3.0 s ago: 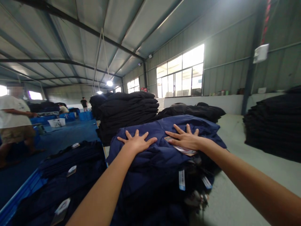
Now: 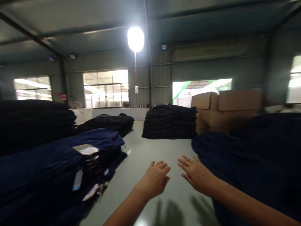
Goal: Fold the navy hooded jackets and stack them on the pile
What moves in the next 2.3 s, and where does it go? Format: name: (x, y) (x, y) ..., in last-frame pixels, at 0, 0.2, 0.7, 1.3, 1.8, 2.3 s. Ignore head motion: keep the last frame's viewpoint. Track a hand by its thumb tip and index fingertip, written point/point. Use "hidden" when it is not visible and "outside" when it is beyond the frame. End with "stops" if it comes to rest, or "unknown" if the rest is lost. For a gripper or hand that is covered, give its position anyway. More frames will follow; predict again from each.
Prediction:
navy hooded jacket: (223, 169) (223, 169) (223, 169) (235, 177) (237, 179) (234, 183)
left hand: (168, 179)/(173, 170) (192, 185)/(195, 171) (264, 202)/(255, 177) (257, 195)/(244, 173) (239, 172)/(232, 161) (210, 144)/(208, 144)
right hand: (183, 174)/(176, 165) (220, 182)/(209, 171) (269, 188)/(248, 174) (273, 181)/(262, 183) (251, 166)/(234, 164) (268, 180)/(259, 161)

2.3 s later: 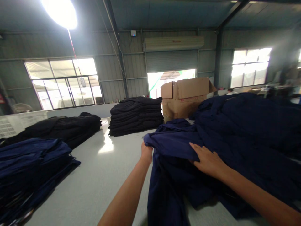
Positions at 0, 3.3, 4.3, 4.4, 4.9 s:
navy hooded jacket: (179, 163) (129, 178) (123, 187) (122, 190) (121, 206)
left hand: (152, 136)/(152, 136) (84, 177)/(96, 170) (101, 202)/(109, 181) (97, 203)/(101, 201) outside/(108, 196)
right hand: (192, 159)/(190, 143) (139, 183)/(124, 178) (119, 196)/(124, 175) (122, 198)/(127, 179) (118, 220)/(120, 193)

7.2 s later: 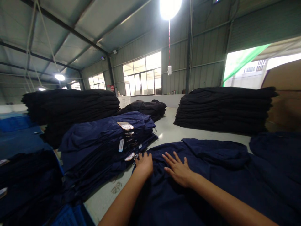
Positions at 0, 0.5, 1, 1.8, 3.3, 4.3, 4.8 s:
navy hooded jacket: (188, 185) (194, 184) (209, 181) (204, 184) (198, 190) (186, 175) (182, 177)
left hand: (150, 165)/(151, 154) (154, 153)/(156, 146) (178, 156)/(177, 146) (190, 183)/(180, 156) (188, 175)/(177, 160) (172, 163)/(166, 151) (161, 160)/(158, 150)
right hand: (163, 167)/(162, 155) (169, 171)/(167, 158) (191, 168)/(185, 151) (204, 173)/(200, 155) (229, 189)/(225, 184) (196, 145)/(195, 138) (199, 147)/(197, 144)

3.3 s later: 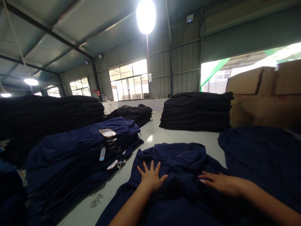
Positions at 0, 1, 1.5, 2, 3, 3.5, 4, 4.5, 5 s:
navy hooded jacket: (176, 187) (167, 175) (163, 178) (169, 180) (172, 182) (174, 182) (176, 193) (187, 201) (189, 197)
left hand: (167, 174)/(159, 162) (154, 165)/(149, 154) (144, 164)/(142, 154) (147, 176)/(158, 169) (167, 174)/(160, 161) (171, 167)/(164, 156) (190, 189)/(182, 171) (221, 198)/(211, 180) (224, 186)/(222, 175)
right hand: (199, 181)/(197, 177) (175, 145)/(174, 139) (177, 147)/(176, 144) (199, 159)/(188, 149) (189, 181)/(186, 168) (190, 175)/(187, 165) unknown

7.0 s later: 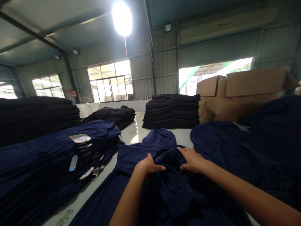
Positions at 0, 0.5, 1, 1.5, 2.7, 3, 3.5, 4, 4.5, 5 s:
navy hooded jacket: (162, 185) (161, 185) (162, 183) (160, 180) (159, 179) (162, 179) (163, 178) (164, 177) (165, 177) (166, 183)
left hand: (163, 169)/(152, 155) (142, 162)/(139, 156) (133, 160)/(134, 154) (129, 155)/(122, 152) (125, 151)/(128, 147) (137, 158)/(141, 153) (150, 162)/(148, 154) (185, 179)/(181, 163) (176, 168)/(168, 156) (172, 170)/(163, 158)
right hand: (183, 168)/(177, 148) (203, 161)/(190, 156) (192, 159)/(185, 159) (190, 145)/(189, 145) (198, 162)/(187, 158) (203, 169)/(186, 163) (201, 177)/(189, 174) (197, 144)/(194, 144) (179, 163)/(179, 153) (180, 167)/(179, 158)

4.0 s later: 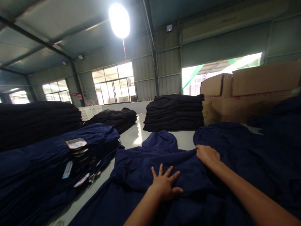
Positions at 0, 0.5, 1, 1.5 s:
navy hooded jacket: (162, 187) (163, 187) (165, 194) (162, 195)
left hand: (185, 192)/(181, 172) (175, 177)/(167, 163) (171, 180)/(162, 165) (146, 178)/(144, 167)
right hand: (200, 150)/(196, 149) (179, 171)/(180, 160) (180, 176)/(180, 165) (178, 174)/(181, 164)

